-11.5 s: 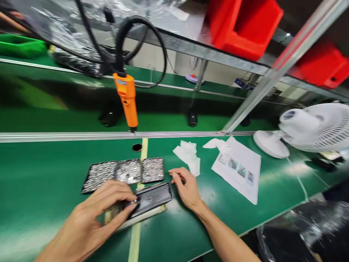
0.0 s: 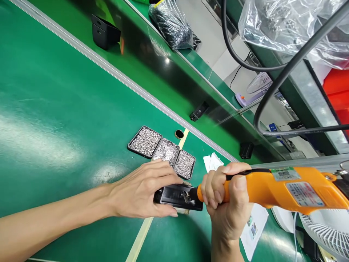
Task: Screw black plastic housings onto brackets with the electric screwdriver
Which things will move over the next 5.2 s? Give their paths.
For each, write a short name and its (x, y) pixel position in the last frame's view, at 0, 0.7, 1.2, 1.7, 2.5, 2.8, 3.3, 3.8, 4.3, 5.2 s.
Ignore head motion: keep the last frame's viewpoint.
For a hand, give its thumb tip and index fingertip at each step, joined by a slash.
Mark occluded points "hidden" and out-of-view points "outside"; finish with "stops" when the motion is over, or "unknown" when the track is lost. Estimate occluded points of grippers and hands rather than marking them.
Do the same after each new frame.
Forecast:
black plastic housing: (178, 197) (178, 197) (175, 196) (180, 197) (180, 156) (172, 152) (170, 148) (172, 149) (172, 152) (172, 152)
orange electric screwdriver: hidden hidden (289, 219) hidden (243, 89) stops
white wiping cloth: (213, 163) (213, 163) (213, 163) (213, 163) (217, 172) (213, 169) (178, 150) (179, 153) (173, 161) (173, 163)
thin metal tweezers: hidden hidden hidden hidden hidden (221, 175) (179, 162) (175, 161) (172, 168) (188, 167)
left hand: (175, 212)/(184, 186) (176, 209)/(181, 186) (172, 203)/(183, 188) (170, 202)/(181, 188) (184, 142)/(187, 150) (174, 138)/(179, 148) (168, 137)/(177, 143) (170, 138)/(176, 144) (174, 140)/(177, 148) (171, 139)/(177, 145)
right hand: (237, 172)/(230, 173) (227, 190)/(220, 204) (223, 186)/(219, 191) (305, 187)/(288, 181) (222, 169)/(222, 164) (220, 173)/(216, 171) (178, 156)/(172, 151) (177, 158)/(171, 158) (179, 160)/(173, 161) (182, 158)/(177, 155)

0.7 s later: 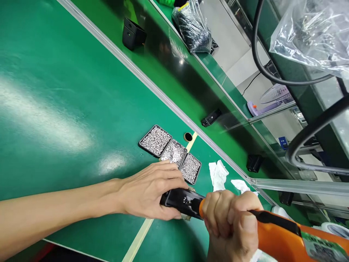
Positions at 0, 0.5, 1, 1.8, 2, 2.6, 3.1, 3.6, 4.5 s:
black plastic housing: (183, 202) (180, 201) (184, 203) (190, 161) (182, 156) (180, 151) (182, 152) (182, 156) (181, 155)
white wiping cloth: (219, 175) (219, 175) (219, 175) (223, 181) (219, 178) (190, 155) (190, 158) (183, 166) (184, 167)
thin metal tweezers: hidden hidden hidden hidden (226, 185) (189, 168) (186, 166) (181, 173) (198, 174)
left hand: (179, 214)/(187, 192) (176, 208)/(189, 194) (174, 206)/(186, 193) (197, 147)/(197, 155) (185, 142)/(189, 152) (180, 139)/(187, 147) (182, 141)/(187, 148) (186, 144)/(187, 152) (182, 142)/(187, 149)
right hand: (243, 208)/(233, 222) (237, 203)/(232, 207) (337, 221)/(314, 211) (228, 179)/(228, 174) (226, 183)/(221, 180) (189, 161)/(185, 156) (188, 163)/(182, 162) (190, 165)/(184, 166) (192, 164)/(189, 160)

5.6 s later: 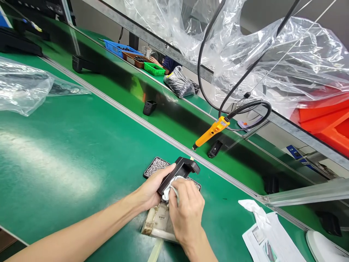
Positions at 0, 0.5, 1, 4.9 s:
black plastic housing: (176, 175) (176, 174) (176, 178) (160, 151)
white wiping cloth: (173, 187) (176, 183) (181, 181) (235, 217)
thin metal tweezers: (176, 192) (175, 192) (183, 189) hidden
left hand: (177, 166)/(180, 172) (175, 165)/(181, 172) (177, 165)/(180, 173) (155, 153)/(162, 149)
right hand: (181, 183)/(176, 182) (175, 185)/(172, 183) (181, 182)/(177, 183) (212, 213)/(209, 210)

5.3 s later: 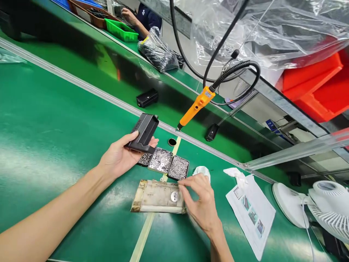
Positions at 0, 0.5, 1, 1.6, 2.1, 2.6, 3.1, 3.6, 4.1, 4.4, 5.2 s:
black plastic housing: (143, 133) (145, 135) (147, 136) (146, 136) (145, 136) (147, 137) (147, 138) (150, 140) (155, 145) (168, 158) (176, 194)
thin metal tweezers: hidden hidden hidden hidden hidden (179, 192) (178, 196) (184, 187) (168, 172) hidden hidden
left hand: (140, 134)/(147, 131) (142, 134)/(149, 132) (143, 135)/(150, 132) (144, 136)/(151, 134) (144, 137)/(151, 134) (144, 137)/(152, 134) (143, 137)/(152, 135) (145, 138)/(156, 139) (140, 133)/(161, 139) (154, 154)/(161, 137) (165, 202)/(169, 180)
right hand: (182, 185)/(179, 183) (181, 170)/(179, 172) (180, 170)/(179, 171) (181, 170)/(179, 173) (186, 172)/(183, 175) (181, 196)/(177, 196) (180, 198)/(176, 195) (184, 189)/(182, 189) (158, 166)/(156, 155) (191, 163)/(181, 161) (189, 204)/(194, 183)

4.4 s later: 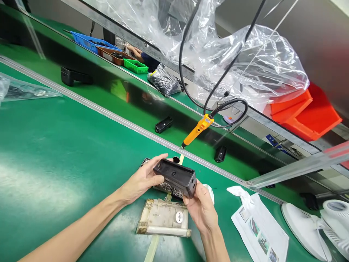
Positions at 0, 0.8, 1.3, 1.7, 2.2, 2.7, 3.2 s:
black plastic housing: (175, 178) (182, 215) (180, 217) stops
left hand: (164, 174)/(169, 157) (172, 224)/(176, 199) (167, 228)/(175, 198) (168, 228)/(178, 197) (168, 226)/(178, 198) (173, 180)/(169, 184) (174, 172)/(169, 179)
right hand: (196, 182)/(187, 180) (195, 227)/(199, 203) (193, 229)/(194, 207) (194, 228)/(192, 208) (186, 242)/(191, 205) (205, 226)/(195, 202) (205, 224)/(195, 202)

